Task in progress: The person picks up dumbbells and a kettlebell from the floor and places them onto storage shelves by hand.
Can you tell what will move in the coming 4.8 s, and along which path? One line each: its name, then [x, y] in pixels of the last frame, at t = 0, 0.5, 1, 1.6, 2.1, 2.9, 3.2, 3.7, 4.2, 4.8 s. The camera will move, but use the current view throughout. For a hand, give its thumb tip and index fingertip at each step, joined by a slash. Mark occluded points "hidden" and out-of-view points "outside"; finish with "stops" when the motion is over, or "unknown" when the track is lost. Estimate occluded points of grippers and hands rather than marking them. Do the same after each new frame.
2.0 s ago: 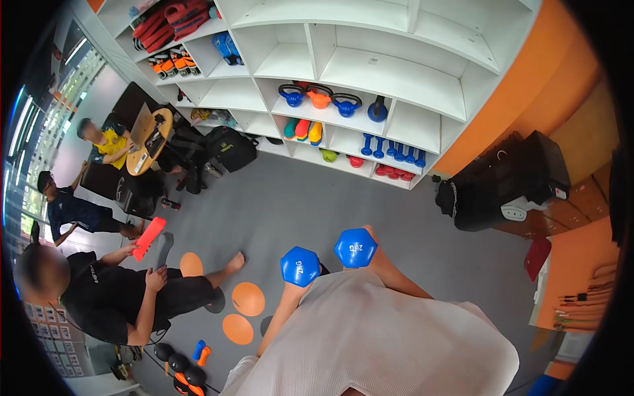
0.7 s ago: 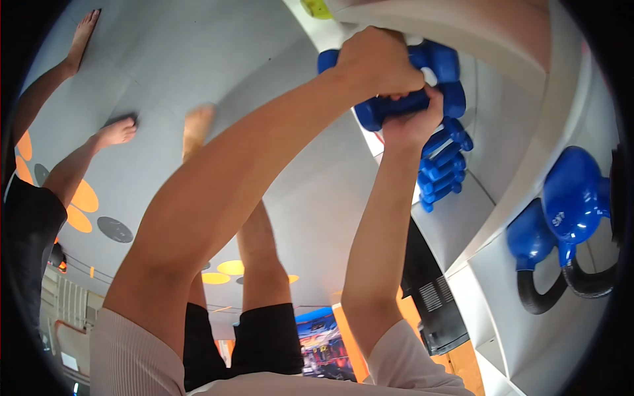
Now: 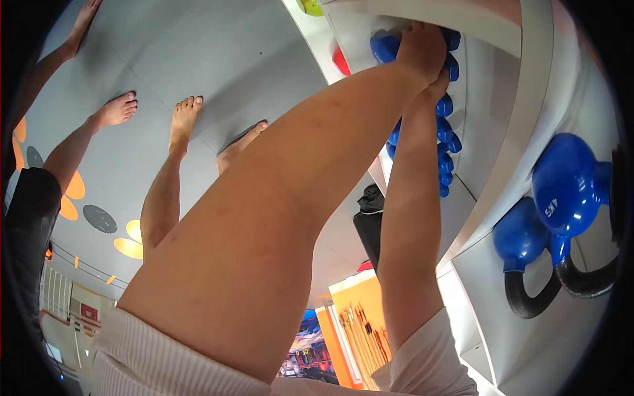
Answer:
blue 2 kg dumbbell: [426, 72] [420, 92] stops
left hand: [432, 55]/[424, 40] [186, 283]/[182, 268] [195, 307]/[183, 285] [176, 376]/[176, 368] [184, 360]/[186, 355] [141, 348]/[143, 344] [107, 350]/[106, 345] [94, 328]/[95, 324] [64, 319]/[65, 314] [100, 341]/[102, 337]
right hand: [440, 62]/[425, 47] [333, 215]/[342, 202] [237, 331]/[238, 332] [295, 340]/[293, 338] outside/[165, 395] [141, 337]/[139, 334] [110, 336]/[110, 334] [125, 348]/[123, 345] [157, 356]/[153, 354] [179, 354]/[175, 349]

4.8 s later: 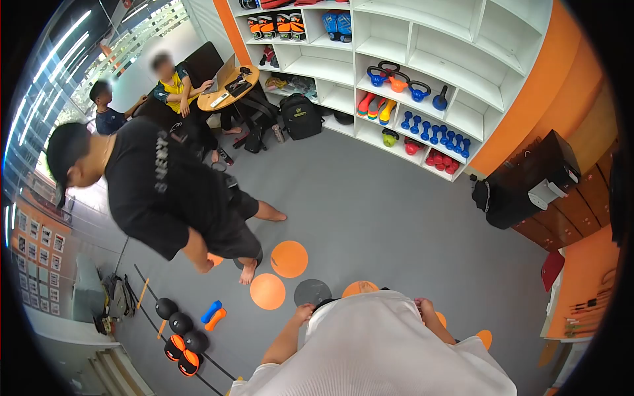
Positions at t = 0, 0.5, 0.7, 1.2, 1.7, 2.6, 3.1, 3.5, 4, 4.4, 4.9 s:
left hand: [314, 306]/[316, 308] [315, 309]/[316, 311] [311, 284]/[313, 286] [299, 260]/[300, 258] [323, 235]/[327, 239] [321, 237]/[323, 236] [334, 226]/[336, 226] [368, 266]/[367, 267] [358, 274]/[357, 271] [377, 276]/[374, 275] [378, 273]/[375, 273]
right hand: [419, 299]/[414, 299] [420, 298]/[416, 299] [413, 271]/[413, 273] [391, 210]/[388, 212] [342, 163]/[343, 165] [331, 149]/[331, 151] [333, 166]/[331, 168] [352, 186]/[349, 192] [363, 190]/[363, 192] [350, 129]/[355, 130] [360, 172]/[360, 175]

